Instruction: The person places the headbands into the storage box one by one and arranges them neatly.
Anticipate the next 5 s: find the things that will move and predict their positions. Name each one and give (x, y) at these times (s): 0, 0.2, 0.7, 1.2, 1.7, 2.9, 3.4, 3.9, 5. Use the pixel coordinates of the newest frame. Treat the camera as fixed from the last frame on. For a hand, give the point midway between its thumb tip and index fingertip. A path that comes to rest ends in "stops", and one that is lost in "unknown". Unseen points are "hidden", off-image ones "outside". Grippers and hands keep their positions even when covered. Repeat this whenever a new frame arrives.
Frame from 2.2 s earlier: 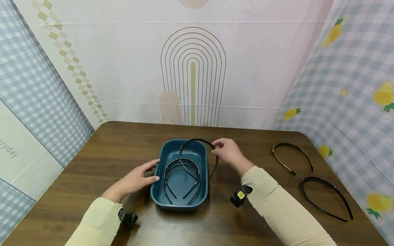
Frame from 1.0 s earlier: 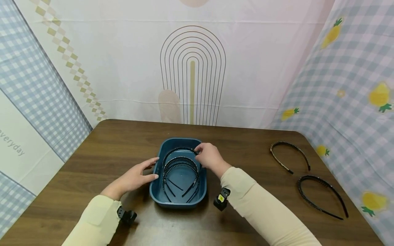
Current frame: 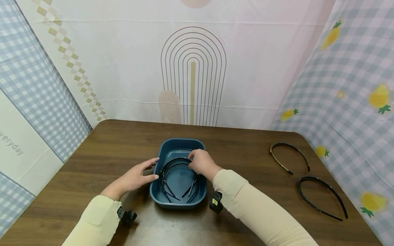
right hand: (190, 162) (189, 163) (190, 162) (191, 157) (200, 154) (236, 161) (257, 164) (277, 163) (298, 168)

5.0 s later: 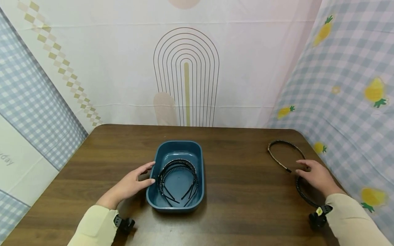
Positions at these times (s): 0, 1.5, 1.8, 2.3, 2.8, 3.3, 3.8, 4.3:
black toothed headband: (317, 193) (319, 192) (319, 192) (318, 192) (312, 189) (298, 177) (280, 166) (268, 161)
right hand: (296, 166) (308, 174) (308, 175) (309, 174) (309, 171) (302, 164) (289, 155) (278, 151)

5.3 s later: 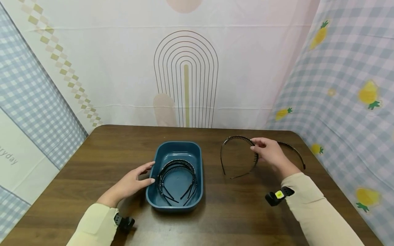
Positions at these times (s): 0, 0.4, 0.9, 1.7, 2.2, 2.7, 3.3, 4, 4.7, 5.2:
black toothed headband: (239, 156) (227, 156) (214, 158) (194, 162) (185, 166) (179, 173) (177, 178) (177, 181) stops
right hand: (252, 143) (240, 143) (226, 146) (205, 149) (197, 151) (188, 157) (186, 162) (186, 164) (186, 161) (188, 156)

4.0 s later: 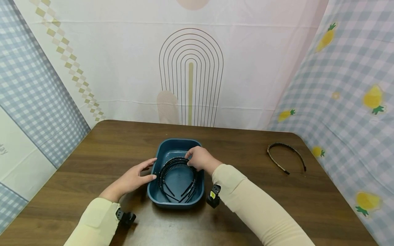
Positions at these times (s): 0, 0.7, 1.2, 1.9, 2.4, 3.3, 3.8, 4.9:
right hand: (188, 162) (187, 158) (190, 154) (202, 149) (218, 146) (252, 142) (269, 145) (296, 154)

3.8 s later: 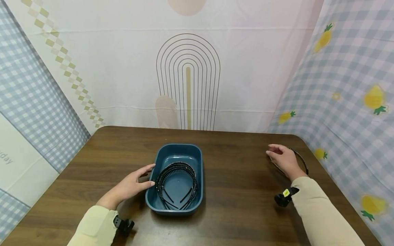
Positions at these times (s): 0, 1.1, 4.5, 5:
right hand: (269, 148) (297, 156) unknown

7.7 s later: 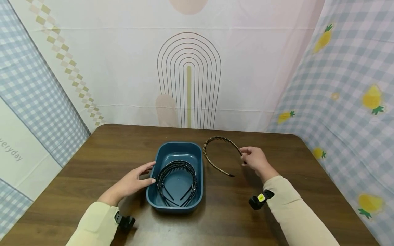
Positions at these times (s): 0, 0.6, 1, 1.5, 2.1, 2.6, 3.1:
gold and black headband: (223, 155) (210, 155) (200, 158) (185, 162) (178, 167) (177, 171) (176, 177)
right hand: (242, 154) (228, 154) (219, 153) (206, 155) (199, 158) (197, 160) (195, 163)

